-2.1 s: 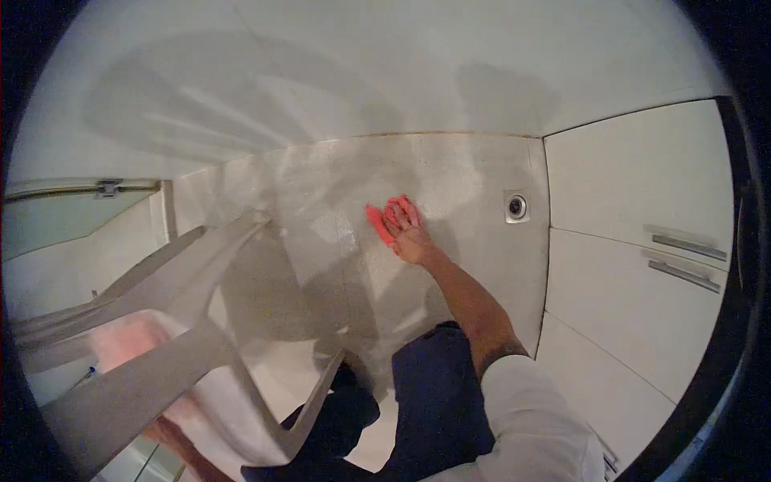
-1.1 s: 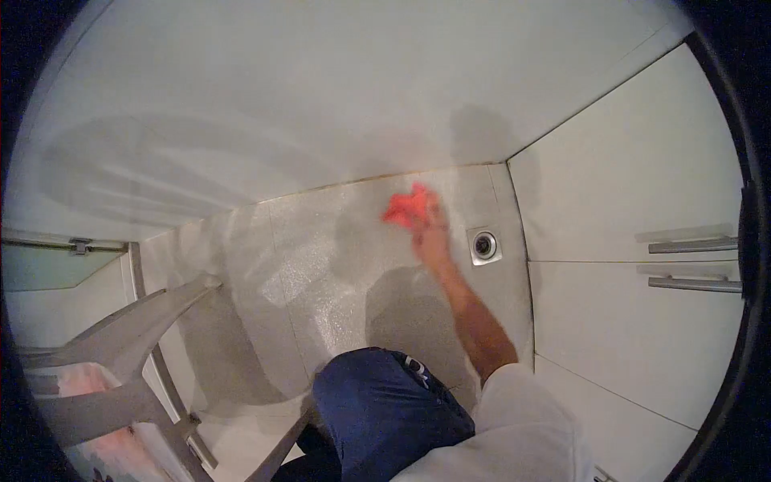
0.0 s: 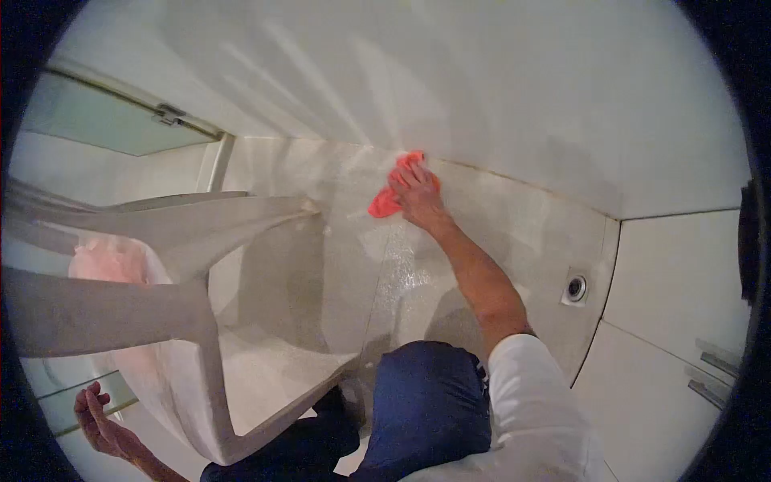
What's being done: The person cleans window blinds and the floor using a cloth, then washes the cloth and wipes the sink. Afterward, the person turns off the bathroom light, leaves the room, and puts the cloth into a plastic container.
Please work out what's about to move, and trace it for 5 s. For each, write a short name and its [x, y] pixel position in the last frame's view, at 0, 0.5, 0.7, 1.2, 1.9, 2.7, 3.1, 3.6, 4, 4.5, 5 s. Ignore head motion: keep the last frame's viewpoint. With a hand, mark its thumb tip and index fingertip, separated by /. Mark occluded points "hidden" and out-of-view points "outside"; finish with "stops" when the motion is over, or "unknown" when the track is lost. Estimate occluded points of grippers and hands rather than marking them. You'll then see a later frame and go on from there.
red-pink cleaning cloth: [400, 187] [356, 196] [313, 162] [344, 216] hidden hidden hidden hidden hidden hidden hidden
left hand: [85, 392]/[86, 387] [93, 419]/[92, 413] [102, 418]/[102, 413] [66, 382]/[63, 377] unknown
right hand: [402, 196]/[394, 174] [354, 207]/[344, 189] [316, 179]/[303, 163] [350, 223]/[341, 219] unknown

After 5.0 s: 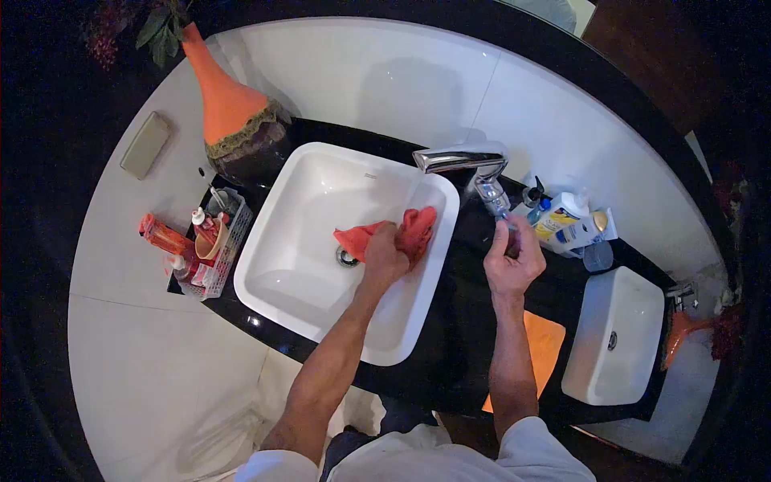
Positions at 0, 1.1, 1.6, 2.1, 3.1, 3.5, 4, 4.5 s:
red-pink cleaning cloth: [392, 236] [405, 217] [399, 221] [394, 225] [397, 223] [396, 208] [396, 223] [391, 222]
left hand: [398, 251]/[402, 241] [413, 231]/[404, 210] unknown
right hand: [498, 229]/[508, 219] [395, 229]/[391, 212] unknown

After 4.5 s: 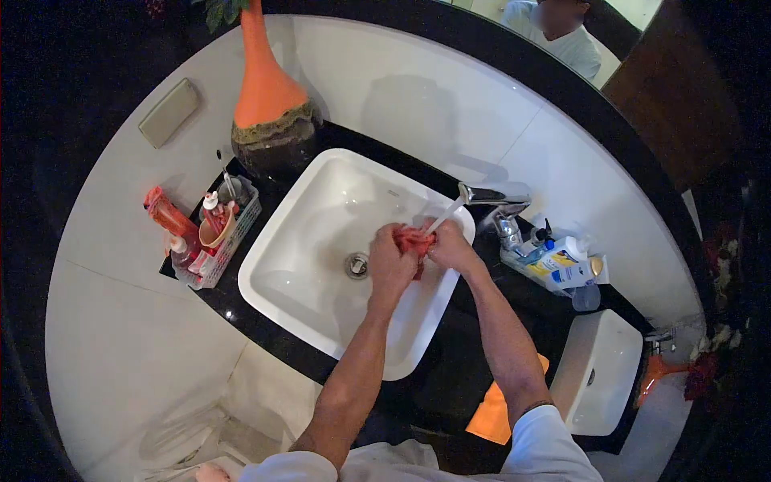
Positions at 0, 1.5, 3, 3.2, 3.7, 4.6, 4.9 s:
red-pink cleaning cloth: [414, 242] [412, 240] [397, 285] [406, 260] [313, 243] [416, 227] [419, 224]
left hand: [414, 244]/[406, 231] [405, 254]/[405, 233] [296, 280]/[301, 281] [289, 283]/[293, 282] [295, 278]/[299, 278] [410, 223]/[410, 222] [399, 214]/[403, 221]
right hand: [422, 246]/[421, 240] [404, 255]/[404, 237] [395, 297]/[396, 280] [408, 271]/[407, 253] [321, 260]/[317, 238] [419, 216]/[417, 223] [414, 211]/[413, 223]

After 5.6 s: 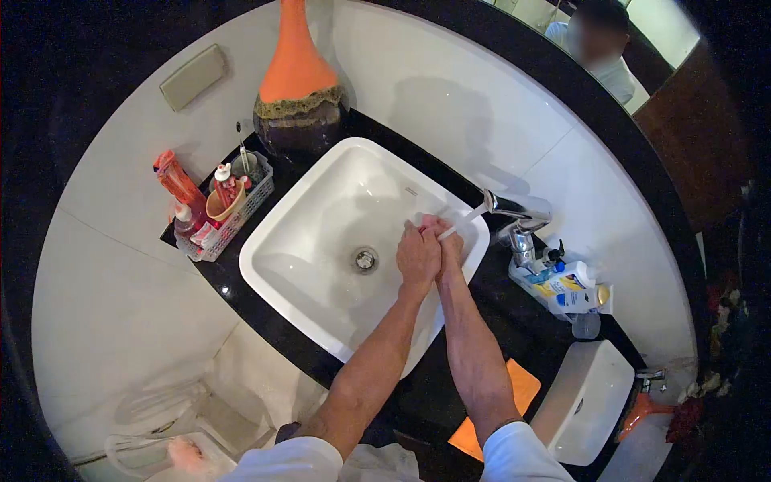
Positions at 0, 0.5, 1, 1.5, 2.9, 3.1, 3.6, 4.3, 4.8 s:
red-pink cleaning cloth: [431, 227] [433, 233] [364, 211] [417, 252] [432, 229] [439, 226] [441, 228] [435, 236] [435, 233]
left hand: [426, 223]/[415, 227] [426, 217]/[427, 234] [369, 224]/[359, 203] [412, 262]/[414, 244] [432, 220]/[430, 231] [429, 217]/[428, 235] [429, 219]/[426, 235] [423, 221]/[417, 229] [433, 221]/[428, 223]
right hand: [430, 220]/[426, 225] [433, 224]/[426, 227] [430, 209]/[419, 221] [443, 216]/[427, 223] [434, 217]/[428, 222] [439, 216]/[433, 222] [442, 219]/[436, 223] [442, 216]/[430, 224] [450, 206]/[434, 223]

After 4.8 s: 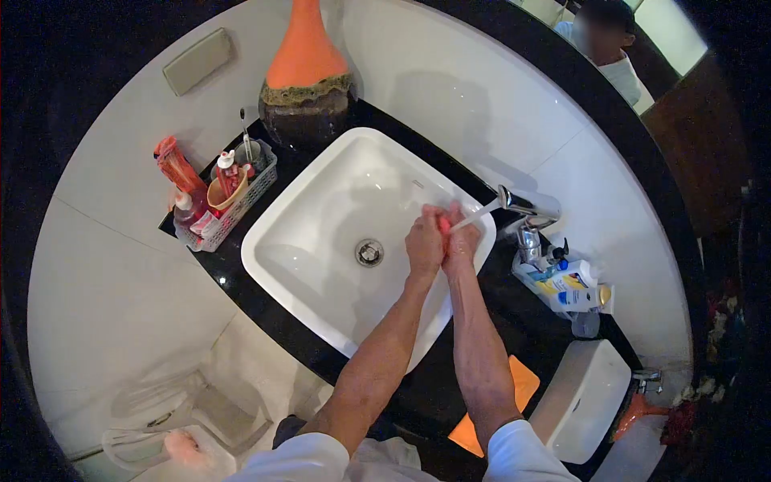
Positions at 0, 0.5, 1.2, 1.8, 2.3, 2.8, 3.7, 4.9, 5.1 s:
red-pink cleaning cloth: [443, 227] [438, 224] hidden hidden hidden [338, 205] [384, 245] [327, 356] [236, 294]
left hand: [441, 215]/[435, 217] [430, 206]/[427, 228] [412, 232]/[412, 259] [394, 248]/[390, 271] [383, 213]/[382, 233] [307, 193]/[310, 209] [364, 290]/[356, 261] [254, 271]/[268, 251] [209, 236]/[223, 224]
right hand: [459, 201]/[442, 217] [444, 206]/[435, 220] [420, 233]/[415, 243] [398, 240]/[391, 246] [388, 202]/[383, 211] [362, 222]/[358, 207] [390, 253]/[362, 225] [300, 361]/[297, 300] [348, 374]/[366, 321]

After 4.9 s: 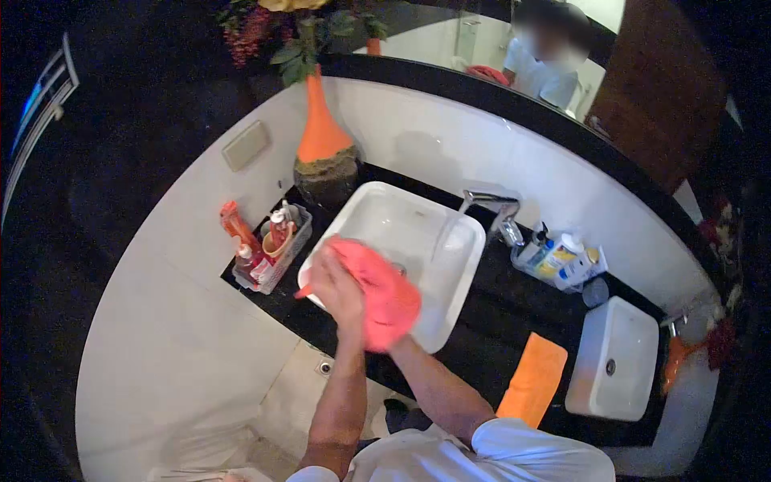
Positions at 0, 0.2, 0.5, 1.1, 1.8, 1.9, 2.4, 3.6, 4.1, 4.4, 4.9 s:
red-pink cleaning cloth: [376, 293] [309, 284] [255, 322] [396, 333] [420, 324] [470, 296] [473, 228] [470, 257] [469, 224] [415, 212] [337, 280]
left hand: [329, 249]/[333, 244] [292, 246]/[297, 242] [237, 279]/[245, 276] [388, 298]/[392, 296] [330, 344]/[336, 347] [313, 350]/[319, 355] [321, 370]/[325, 374] [355, 380]/[356, 381] [318, 411]/[322, 412] [310, 425]/[315, 422] [320, 385]/[324, 386]
right hand: [361, 287]/[356, 254] [390, 303]/[395, 270] [515, 243]/[522, 234] [448, 307]/[425, 293] [428, 336]/[432, 330] [473, 305]/[471, 292] [454, 225]/[458, 206] [472, 279]/[471, 260] [459, 217]/[461, 202] [412, 203]/[418, 201] [340, 288]/[338, 291]

